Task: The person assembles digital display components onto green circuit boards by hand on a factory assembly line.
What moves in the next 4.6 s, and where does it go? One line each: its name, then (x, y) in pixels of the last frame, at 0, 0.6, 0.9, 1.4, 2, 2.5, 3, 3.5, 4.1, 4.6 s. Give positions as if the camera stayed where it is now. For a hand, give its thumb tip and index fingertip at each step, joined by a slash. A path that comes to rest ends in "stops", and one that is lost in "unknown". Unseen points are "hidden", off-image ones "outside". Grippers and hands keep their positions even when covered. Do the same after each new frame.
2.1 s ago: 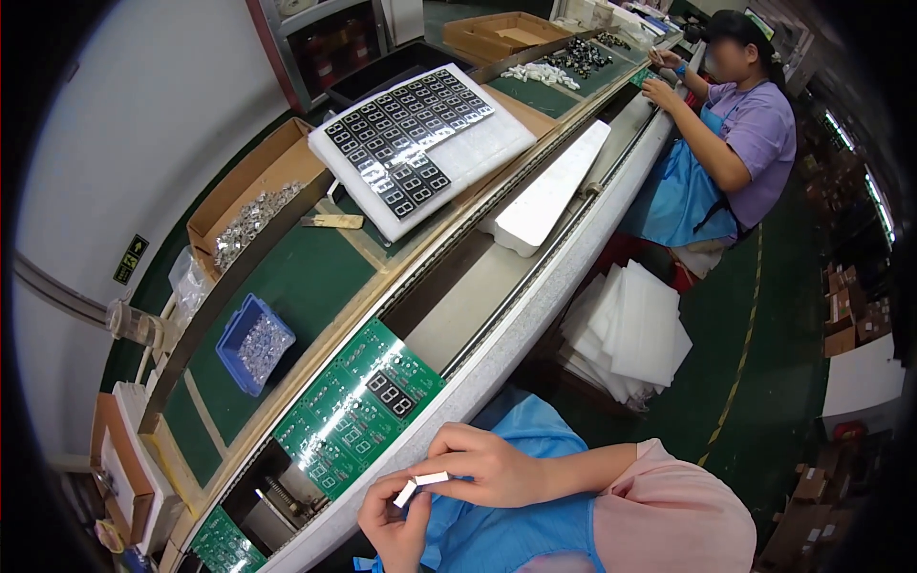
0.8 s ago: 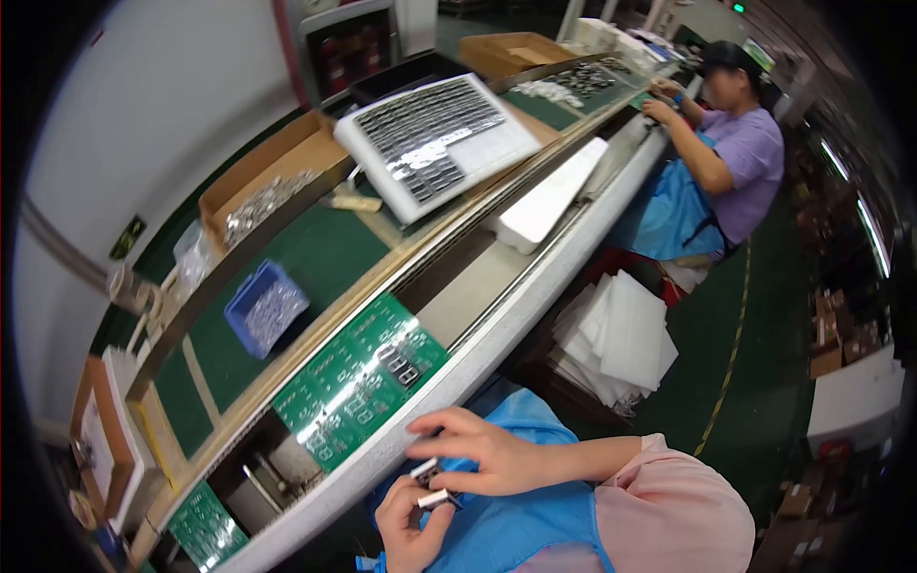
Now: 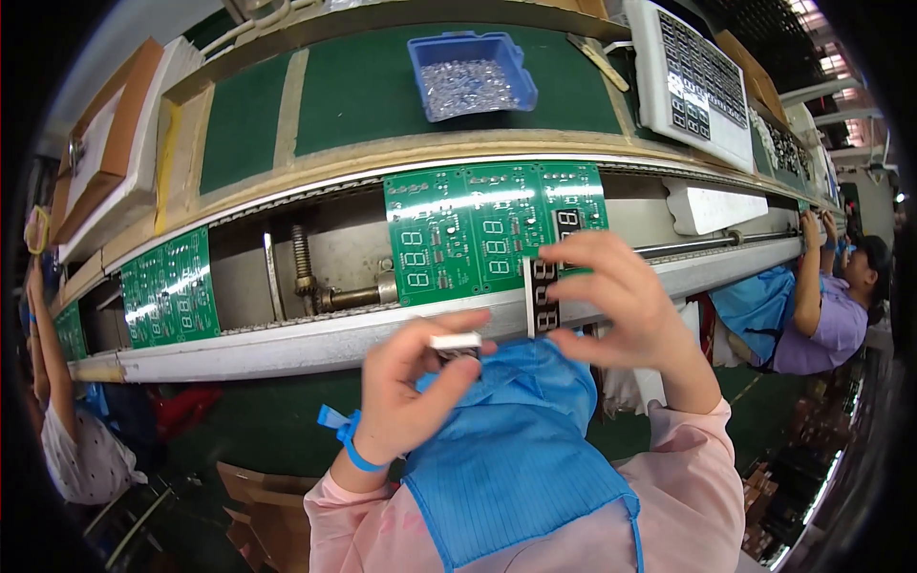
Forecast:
black three-digit display module: (542, 297) (504, 247) stops
black three-digit display module: (457, 350) (391, 303) (387, 305) (391, 305) (445, 312) (449, 295) (454, 312) (503, 257) (524, 244) (504, 249)
green circuit board panel: (499, 231) (499, 231) (499, 231) (499, 231) (499, 231) (499, 231) (499, 231) (499, 231) (564, 222) (552, 218)
left hand: (469, 357)/(467, 333) (390, 311)/(387, 292) (381, 307)/(381, 291) (397, 313)/(397, 294) (459, 318)/(439, 298) (461, 304)/(443, 293) (477, 317)/(452, 311) (400, 242)/(391, 234) (498, 241)/(491, 250) (499, 244)/(515, 240)
right hand: (561, 328)/(558, 294) (530, 277)/(513, 243) (532, 276)/(517, 243) (538, 276)/(516, 240) (522, 276)/(504, 232) (524, 275)/(506, 234) (494, 348)/(454, 289) (516, 307)/(506, 250) (540, 278)/(528, 230) (531, 288)/(513, 243)

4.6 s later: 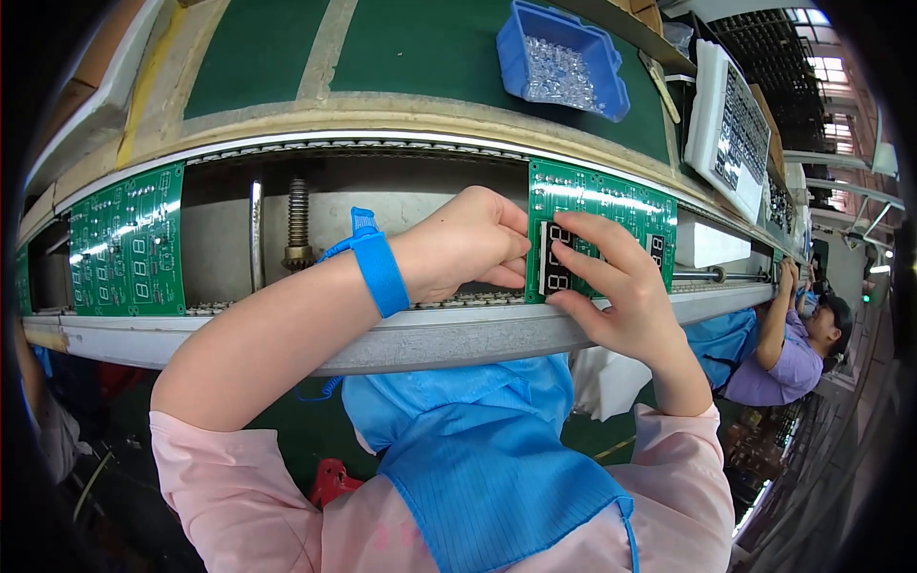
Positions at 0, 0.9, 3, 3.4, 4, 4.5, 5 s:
black three-digit display module: (556, 259) (549, 258) (458, 240) stops
green circuit board panel: (606, 238) (603, 232) (539, 231) stops
small clear LED: hidden hidden hidden hidden hidden (634, 197) (632, 215)
left hand: (538, 248)/(550, 246) (544, 244)/(554, 251) (426, 158)/(426, 122) (487, 51)/(490, 52) (537, 47)/(537, 43) (513, 54)/(527, 45) (569, 90)/(586, 82)
right hand: (562, 300)/(559, 252) (567, 298)/(563, 248) (737, 430)/(733, 422) (556, 63)/(549, 59) (632, 157)/(624, 145) (637, 198)/(632, 189) (637, 220)/(638, 208)

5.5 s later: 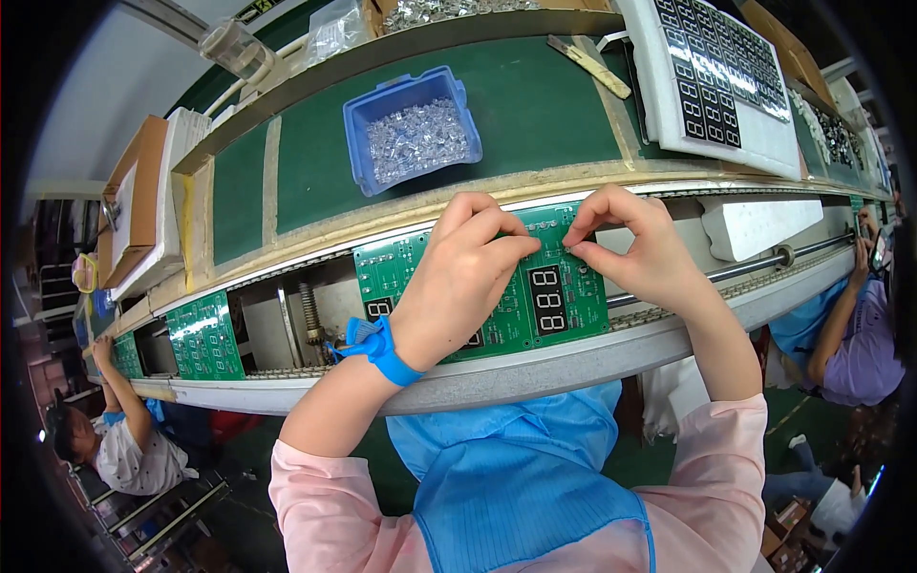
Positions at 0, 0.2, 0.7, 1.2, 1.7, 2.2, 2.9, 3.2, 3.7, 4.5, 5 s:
left hand: (511, 265)/(532, 244) (521, 267)/(537, 250) (529, 261)/(535, 243) (525, 267)/(533, 249) (518, 263)/(532, 245) (509, 253)/(525, 241) (500, 250)/(523, 230) (508, 248)/(529, 227) (518, 253)/(531, 236) (520, 254)/(532, 240) (513, 241)/(534, 212)
right hand: (578, 247)/(580, 226) (574, 246)/(576, 227) (570, 251)/(571, 232) (568, 254)/(568, 234) (578, 214)/(573, 194) (427, 123)/(429, 121) (408, 143)/(412, 137) (398, 128)/(401, 124) (470, 106)/(460, 96) (604, 115)/(597, 108) (618, 116)/(599, 101)

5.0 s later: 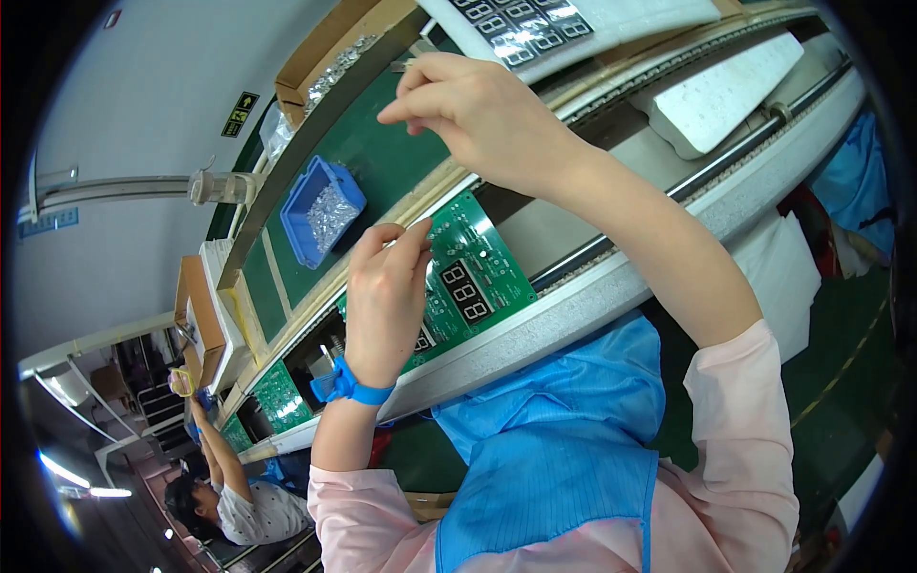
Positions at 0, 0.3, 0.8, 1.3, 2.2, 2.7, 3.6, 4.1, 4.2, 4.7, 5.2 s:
small clear LED: hidden hidden hidden (426, 197) (445, 247) (451, 244) (447, 250) hidden hidden hidden hidden
small clear LED: hidden hidden hidden hidden hidden hidden hidden (420, 270) (425, 268) (443, 268) (444, 263)
left hand: (424, 255)/(426, 225) (319, 225)/(313, 211) (332, 218)/(327, 214) (416, 293)/(409, 276) (416, 279)/(409, 269) (416, 275)/(407, 263) (412, 276)/(408, 265) (417, 279)/(412, 266) (421, 278)/(416, 265) (435, 279)/(432, 264) (437, 278)/(435, 262)
right hand: (423, 115)/(400, 117) (399, 156)/(390, 170) (421, 149)/(412, 167) (434, 192)/(414, 191) (463, 245)/(450, 239) (464, 244)/(455, 236) (460, 251)/(451, 240) (368, 189)/(364, 177) (341, 185)/(341, 174) (341, 199)/(339, 195) (328, 186)/(326, 185)

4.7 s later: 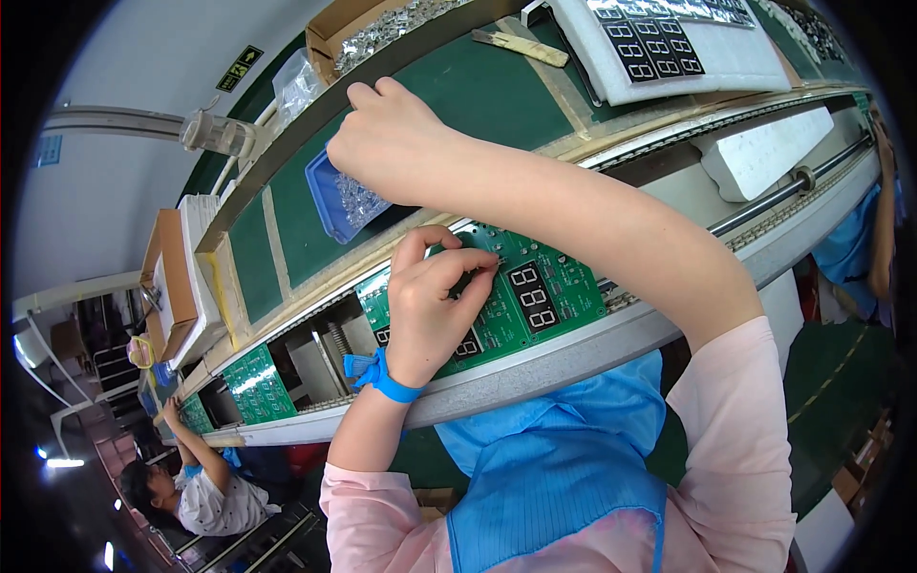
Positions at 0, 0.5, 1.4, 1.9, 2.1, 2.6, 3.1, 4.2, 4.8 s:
small clear LED: hidden hidden hidden (459, 192) (449, 238) (461, 250) (468, 266) (478, 275) (477, 274)
left hand: (484, 276)/(488, 259) (486, 275)/(490, 258) (493, 275)/(503, 256) (368, 193)/(360, 185) (379, 192)/(371, 183) (365, 209)/(362, 206) (405, 284)/(403, 265) (412, 287)/(410, 274) (414, 287)/(411, 275)
right hand: (377, 165)/(374, 161) (372, 146)/(369, 145) (488, 138)/(478, 130) (479, 192)/(465, 186) (473, 235)/(458, 233) (474, 250)/(466, 245) (484, 263)/(467, 256) (493, 265)/(479, 254) (500, 268)/(477, 265)

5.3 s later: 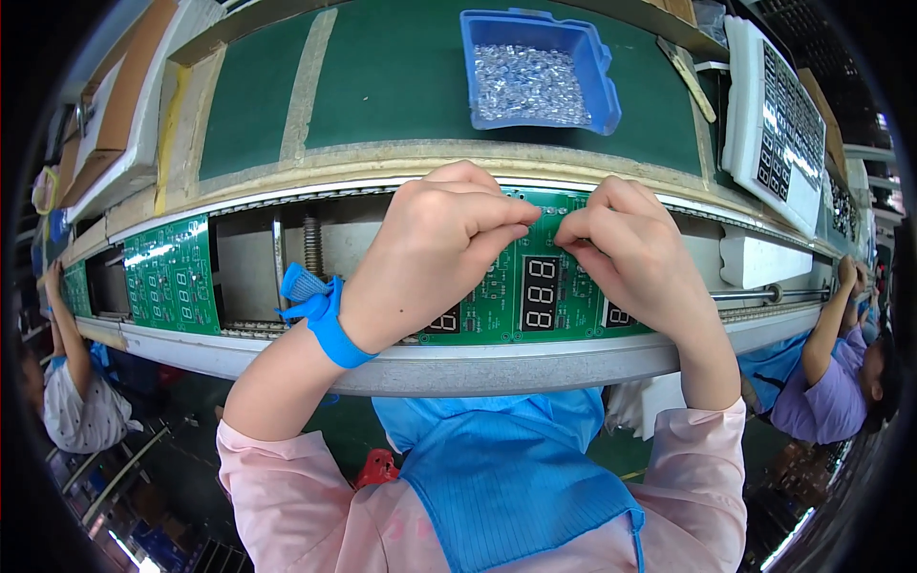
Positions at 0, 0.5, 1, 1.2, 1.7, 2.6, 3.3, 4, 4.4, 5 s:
left hand: (513, 234)/(530, 216) (508, 247)/(521, 237) (498, 239)/(508, 231) (498, 233)/(512, 229) (506, 236)/(497, 245) (501, 251)/(500, 257) (480, 220)/(508, 192) (506, 184)/(522, 133) (486, 139)/(500, 114) (496, 81)/(494, 70)
right hand: (580, 247)/(574, 233) (611, 155)/(611, 133) (508, 79)/(510, 72) (528, 74)/(524, 63) (614, 163)/(603, 156) (627, 165)/(626, 149) (622, 163)/(625, 148) (604, 197)/(593, 181) (602, 204)/(594, 195) (583, 227)/(581, 215)

